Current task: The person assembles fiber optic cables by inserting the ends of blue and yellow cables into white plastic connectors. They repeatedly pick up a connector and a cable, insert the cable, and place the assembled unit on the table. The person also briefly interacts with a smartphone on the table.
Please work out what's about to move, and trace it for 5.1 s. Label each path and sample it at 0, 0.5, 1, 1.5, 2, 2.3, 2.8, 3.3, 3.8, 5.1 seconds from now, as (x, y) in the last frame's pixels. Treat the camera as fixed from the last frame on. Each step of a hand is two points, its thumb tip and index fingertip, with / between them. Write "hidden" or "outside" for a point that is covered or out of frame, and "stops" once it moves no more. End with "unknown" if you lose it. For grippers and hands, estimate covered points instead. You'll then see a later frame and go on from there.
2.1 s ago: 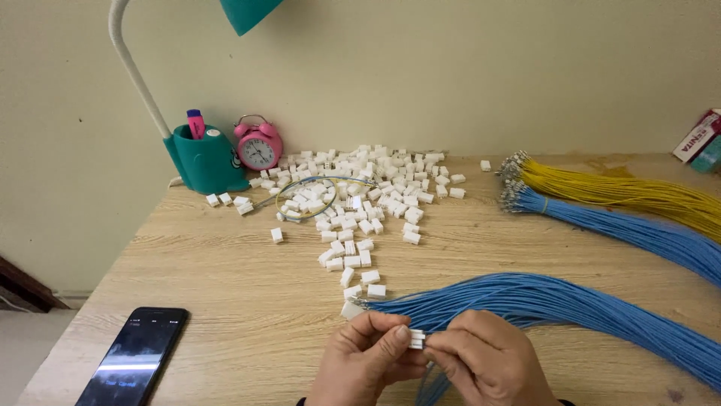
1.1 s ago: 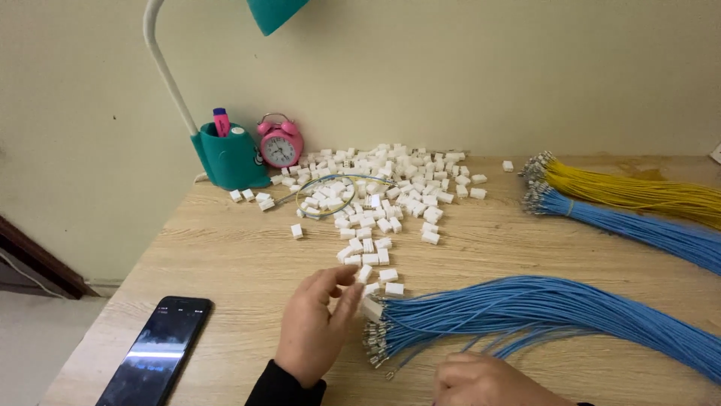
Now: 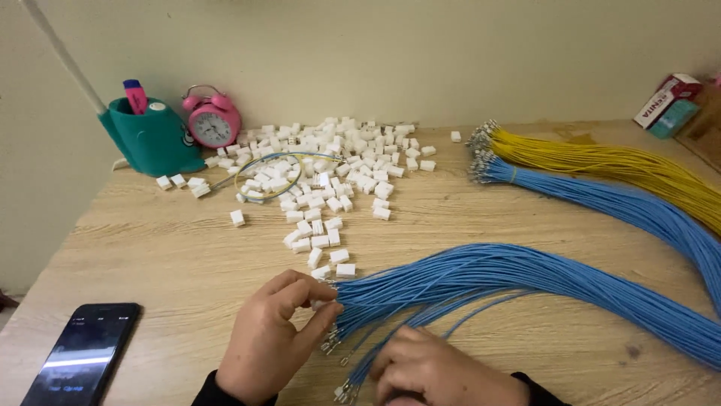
white plastic connector: hidden hidden hidden hidden hidden (351, 245) (347, 278) (347, 281) (348, 282) (355, 288)
blue cable: hidden hidden hidden hidden (383, 282) (403, 252) (381, 284) (380, 291) stops
left hand: (338, 305)/(333, 300) (360, 349)/(345, 290) (339, 293)/(336, 256) (384, 221)/(392, 210) (373, 217)/(377, 212) (340, 235)/(356, 224) (336, 278)/(342, 260) (337, 281)/(343, 264) (338, 281)/(342, 268) (346, 290)/(347, 276)
right hand: (384, 405)/(378, 404) (394, 355)/(390, 335) (372, 305)/(375, 296) (373, 281)/(376, 282) (386, 283)/(379, 282) (410, 258)/(399, 251) (392, 293)/(382, 278) (390, 297)/(384, 298) (392, 295)/(388, 289) (390, 299)/(382, 297)

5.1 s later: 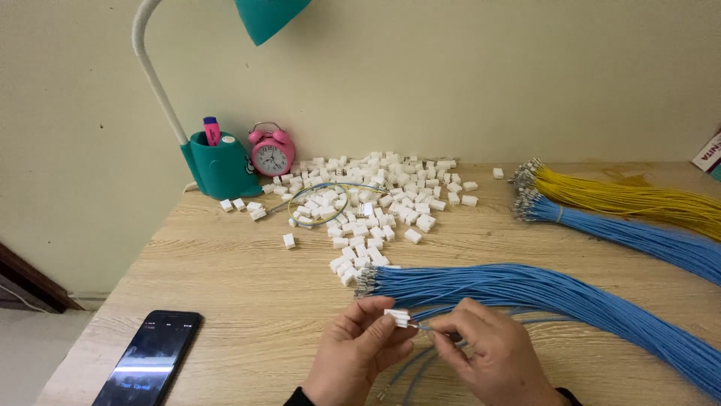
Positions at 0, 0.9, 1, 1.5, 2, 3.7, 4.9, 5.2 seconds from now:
white plastic connector: (398, 318) (405, 328) (407, 330) (395, 354) (381, 377) hidden (383, 391) (383, 391)
blue cable: (426, 327) (424, 334) (425, 337) (415, 357) (403, 373) hidden (411, 376) (411, 376)
left hand: (389, 319)/(390, 306) (402, 327)/(397, 317) (403, 333)/(399, 321) (383, 325)/(383, 322) (315, 286)/(321, 277) (260, 234)/(256, 215) (368, 358)/(371, 337) (332, 282)/(331, 270)
right hand: (435, 332)/(427, 329) (430, 340)/(426, 335) (428, 340)/(424, 340) (415, 361)/(415, 360) (413, 372)/(414, 367) (440, 342)/(424, 323) (402, 341)/(396, 327) (401, 343)/(400, 332)

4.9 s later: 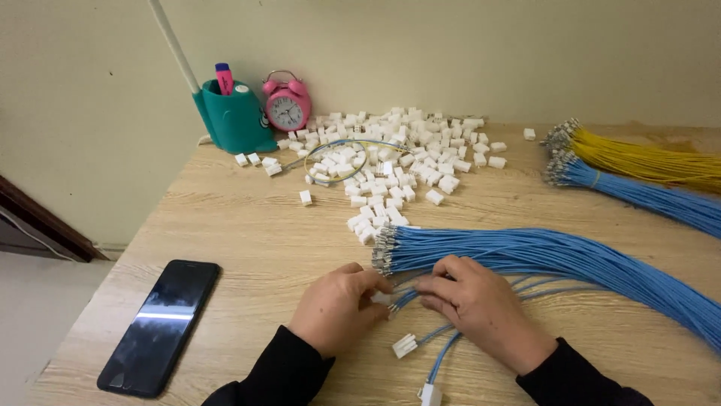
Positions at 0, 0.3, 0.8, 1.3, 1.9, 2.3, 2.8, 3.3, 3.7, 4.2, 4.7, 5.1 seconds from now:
white plastic connector: hidden hidden hidden (357, 223) (407, 267) (406, 272) (411, 277) (406, 283) (415, 283) (420, 282) (415, 284) (413, 288)
blue cable: hidden hidden (421, 284) (432, 279) (440, 283) (444, 282) (447, 284) (446, 286) (440, 298) (455, 291) (453, 296) (453, 299)
left hand: (386, 313)/(389, 294) (351, 238)/(349, 226) (373, 239)/(373, 226) (350, 240)/(353, 234) (403, 269)/(409, 251) (416, 283)/(412, 263) (422, 291)/(423, 268) (429, 295)/(409, 279) (417, 293)/(432, 260) (419, 291)/(431, 262) (421, 294)/(433, 269) (422, 301)/(431, 276)
right hand: (422, 298)/(416, 284) (420, 300)/(419, 290) (425, 289)/(427, 285) (444, 289)/(434, 276) (451, 290)/(441, 280) (453, 289)/(448, 284) (455, 291)/(452, 279) (455, 291)/(451, 287) (447, 300)/(441, 305) (464, 289)/(465, 308) (459, 299)/(457, 308) (459, 298)/(453, 305)

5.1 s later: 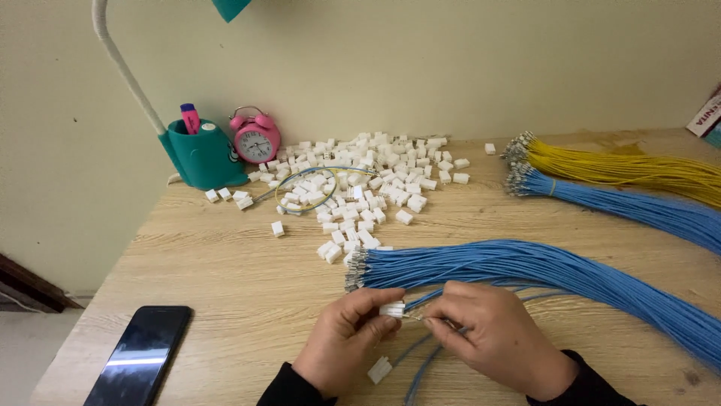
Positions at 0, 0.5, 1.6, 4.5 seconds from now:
white plastic connector: (392, 309) (400, 319) (390, 358) (390, 358)
blue cable: (424, 319) (419, 323) (409, 344) (414, 344)
left hand: (397, 323)/(403, 298) (399, 326)/(410, 305) outside/(66, 388) outside/(126, 364)
right hand: (428, 317)/(424, 325) (422, 324)/(422, 332) (421, 354)/(416, 340) (458, 328)/(442, 320)

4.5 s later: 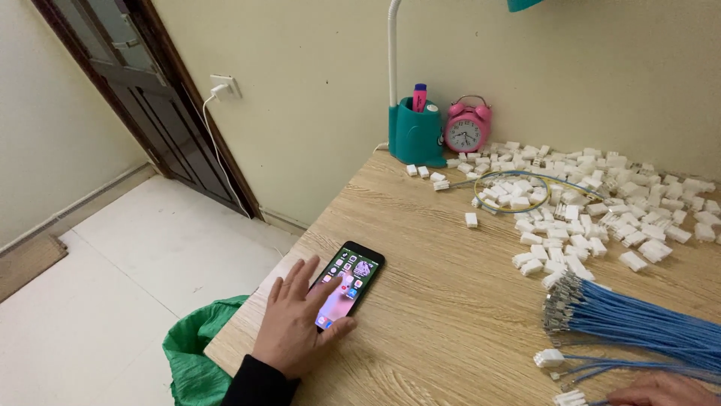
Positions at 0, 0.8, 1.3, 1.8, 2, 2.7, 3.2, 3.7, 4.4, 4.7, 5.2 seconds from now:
left hand: (351, 320)/(340, 279) (341, 326)/(331, 289) (331, 318)/(319, 278) (357, 340)/(336, 284) (364, 338)/(339, 279) (357, 315)/(337, 264) (340, 333)/(319, 281) (357, 345)/(331, 282) (354, 315)/(331, 271) (354, 312)/(337, 273) (370, 303)/(349, 254)
right hand: outside/(612, 393) outside outside/(603, 396) outside/(604, 392) (613, 405)/(602, 390) (612, 405)/(601, 389) outside/(601, 391) (625, 396)/(609, 382) (625, 398)/(614, 384) stops

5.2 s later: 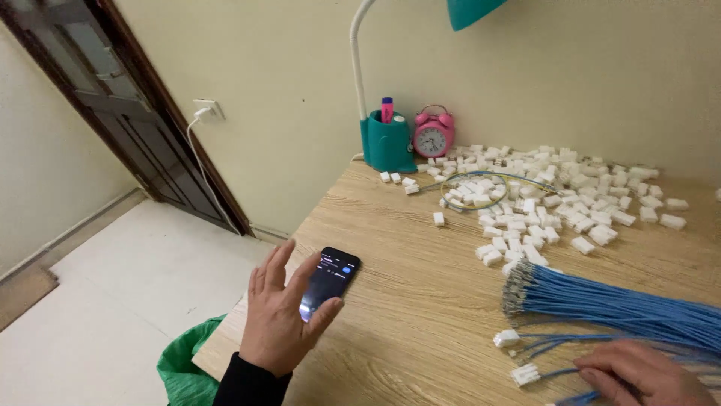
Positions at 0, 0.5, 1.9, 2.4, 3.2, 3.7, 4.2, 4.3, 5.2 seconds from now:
white plastic connector: (525, 374) (525, 374) outside outside (533, 381) stops
white plastic connector: hidden hidden hidden hidden (494, 259) (499, 253) (554, 344) (553, 350) (546, 348)
blue cable: hidden hidden hidden hidden (583, 361) (595, 347) (599, 348) (601, 350) (594, 362)
left hand: (341, 302)/(321, 259) (525, 342)/(525, 327) outside outside/(551, 404) (499, 268)/(496, 247) (503, 265)/(499, 263) (560, 360)/(560, 335) (561, 370)/(565, 346) (561, 370)/(559, 343)
right hand: (587, 373)/(579, 363) (594, 372)/(585, 359) outside outside (601, 367)/(586, 358) (611, 362)/(600, 348) (617, 359)/(604, 348) (617, 359)/(605, 351) (610, 371)/(602, 358)

